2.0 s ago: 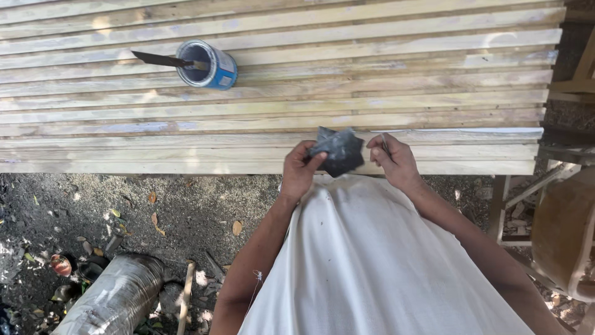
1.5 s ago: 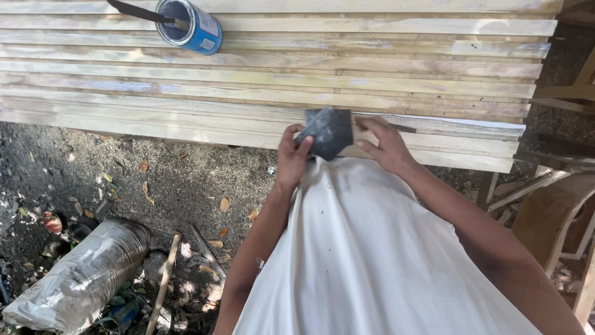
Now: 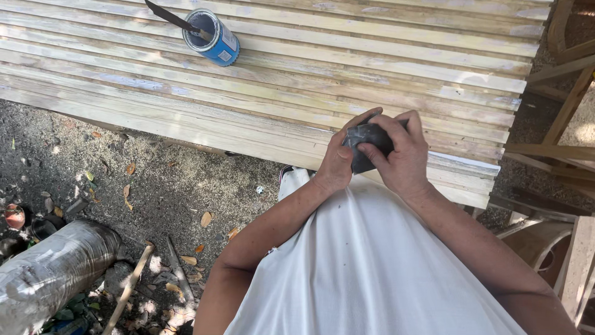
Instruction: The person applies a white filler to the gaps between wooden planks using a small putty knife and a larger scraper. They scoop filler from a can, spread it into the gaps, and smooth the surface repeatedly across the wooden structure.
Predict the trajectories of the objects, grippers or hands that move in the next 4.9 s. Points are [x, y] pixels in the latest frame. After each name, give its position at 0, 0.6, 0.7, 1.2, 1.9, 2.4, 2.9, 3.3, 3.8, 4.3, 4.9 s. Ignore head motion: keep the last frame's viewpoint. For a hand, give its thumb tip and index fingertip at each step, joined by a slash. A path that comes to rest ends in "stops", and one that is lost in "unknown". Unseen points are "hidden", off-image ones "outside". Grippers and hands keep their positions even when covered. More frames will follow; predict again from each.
large dark square scraper: [363, 135] [368, 153] [366, 142] [358, 146] [363, 155] [354, 149] [324, 149] [280, 129] [232, 113] [194, 101] [214, 102]
smaller dark square scraper: [372, 147] [403, 126] [374, 164] [377, 145] [393, 127] [380, 142] [345, 136] [307, 129] [262, 96] [234, 93] [242, 88]
left hand: [339, 153]/[378, 111] [355, 167]/[380, 122] [356, 162]/[380, 122] [361, 158]/[375, 118] [368, 164]/[371, 124] [362, 156]/[364, 128] [321, 146]/[325, 119] [282, 137]/[289, 105] [238, 116]/[235, 88] [191, 94]/[193, 93] [218, 99]/[212, 95]
right hand: [361, 150]/[375, 126] [378, 142]/[395, 124] [374, 152]/[386, 131] [373, 148]/[384, 124] [377, 139]/[392, 117] [376, 144]/[388, 126] [341, 137]/[348, 116] [303, 125]/[308, 103] [262, 102]/[262, 80] [237, 86]/[234, 78] [240, 91]/[240, 64]

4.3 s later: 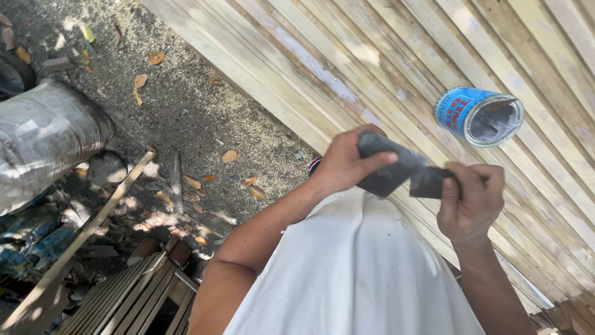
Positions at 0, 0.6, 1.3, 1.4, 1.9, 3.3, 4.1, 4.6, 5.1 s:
large dark square scraper: [387, 165] [418, 194] [414, 202] [424, 212] [436, 220] [387, 152] [448, 100] [476, 124] [467, 119]
smaller dark square scraper: [434, 182] [446, 192] outside [543, 332] [479, 287] hidden hidden hidden hidden
long dark-handled stirring stick: [495, 109] [495, 109] [495, 109] [495, 109] [495, 109] [507, 121] outside outside outside
left hand: [394, 159]/[386, 146] [429, 199]/[419, 180] [411, 191]/[420, 176] [423, 200]/[432, 187] [431, 230]/[437, 200] [381, 142]/[383, 136] [446, 83]/[448, 83] [477, 101]/[481, 105] [464, 95]/[469, 101]
right hand: [445, 178]/[449, 167] [448, 193]/[483, 176] outside outside [504, 303]/[520, 298] [492, 120]/[497, 113] outside outside outside

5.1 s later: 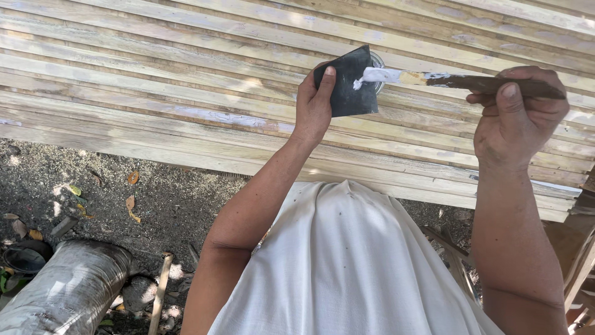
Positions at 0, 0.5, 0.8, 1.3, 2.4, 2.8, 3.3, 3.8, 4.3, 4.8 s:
large dark square scraper: [349, 83] [344, 79] [342, 82] [297, 114] [434, 166] [427, 169] [415, 167] [413, 169] [413, 171] [427, 161]
thin narrow metal putty blade: [474, 177] [474, 177] [474, 177] [474, 177] [528, 138] outside hidden hidden hidden outside
long dark-handled stirring stick: [460, 82] [444, 104] [478, 94] [408, 81] stops
left hand: [329, 68]/[342, 67] [321, 64]/[335, 66] [317, 69]/[331, 71] [271, 106]/[277, 98] [422, 159]/[423, 155] [414, 162]/[415, 160] [402, 160]/[404, 162] [400, 163]/[402, 164] [398, 163]/[400, 167] [414, 153]/[416, 153]
right hand: [509, 87]/[503, 83] [483, 120]/[484, 111] [534, 111]/[536, 101] [413, 115]/[417, 98] [532, 137]/[531, 130] outside outside outside outside outside

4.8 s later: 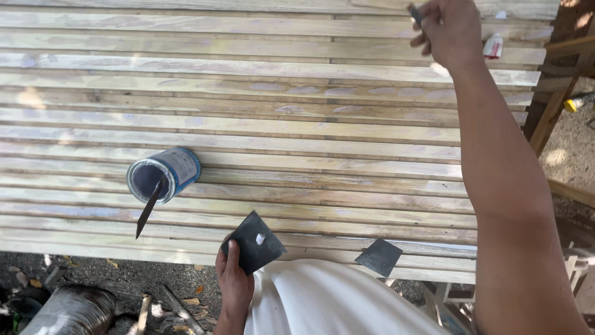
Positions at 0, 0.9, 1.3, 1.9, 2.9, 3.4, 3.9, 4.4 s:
large dark square scraper: [253, 243] [201, 265] [185, 272] [173, 280] [163, 287] [167, 293] [167, 288] [166, 287]
thin narrow metal putty blade: [419, 22] [223, 263] [196, 280] [182, 289] [187, 301] [186, 296] [183, 293] [190, 299]
left hand: [230, 242]/[243, 236] [177, 266]/[196, 249] [159, 274]/[177, 254] [146, 283]/[163, 259] [137, 293]/[159, 267] [138, 294]/[160, 268] stops
right hand: [427, 19]/[421, 22] [234, 282]/[214, 277] [197, 297]/[184, 294] [185, 308]/[170, 303] [187, 313]/[166, 311] stops

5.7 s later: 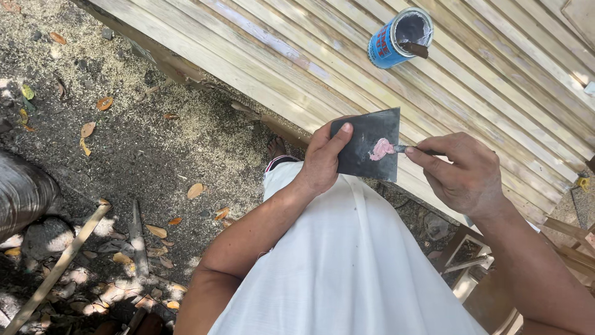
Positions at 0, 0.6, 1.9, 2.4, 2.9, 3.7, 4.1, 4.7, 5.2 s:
large dark square scraper: [367, 144] [364, 151] [215, 94] [156, 32] [151, 37] [156, 44] stops
thin narrow metal putty blade: [415, 150] [404, 161] [331, 119] [245, 65] [237, 55] [233, 67] stops
left hand: [347, 125]/[365, 123] [345, 130]/[360, 127] [185, 104]/[204, 93] [125, 20]/[147, 23] [123, 27]/[144, 31] [135, 30]/[149, 35] stops
right hand: [420, 158]/[410, 153] [412, 161]/[405, 153] [344, 135]/[333, 122] [255, 79]/[242, 69] [243, 67]/[236, 61] [238, 77]/[234, 71] stops

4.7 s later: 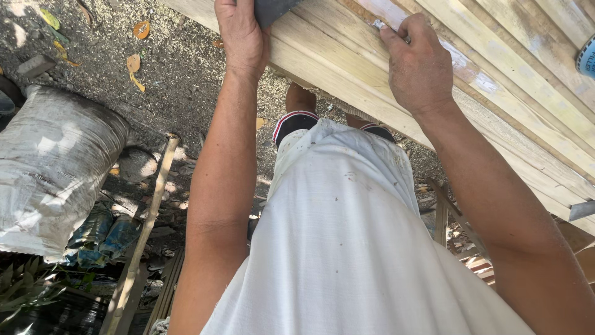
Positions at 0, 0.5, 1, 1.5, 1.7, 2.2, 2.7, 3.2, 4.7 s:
large dark square scraper: [270, 7] [270, 8] [273, 6] [275, 4] [275, 4] [274, 6] [271, 5] [269, 4] outside
thin narrow metal putty blade: [385, 29] [383, 31] [385, 34] [390, 37] [402, 9] [399, 8] [398, 11] hidden outside
right hand: [390, 47]/[386, 35] [391, 46]/[384, 38] [390, 49]/[384, 37] [400, 55]/[394, 43] [417, 37]/[406, 18] [414, 31]/[402, 17] [415, 36]/[404, 20] [435, 15]/[423, 2] outside

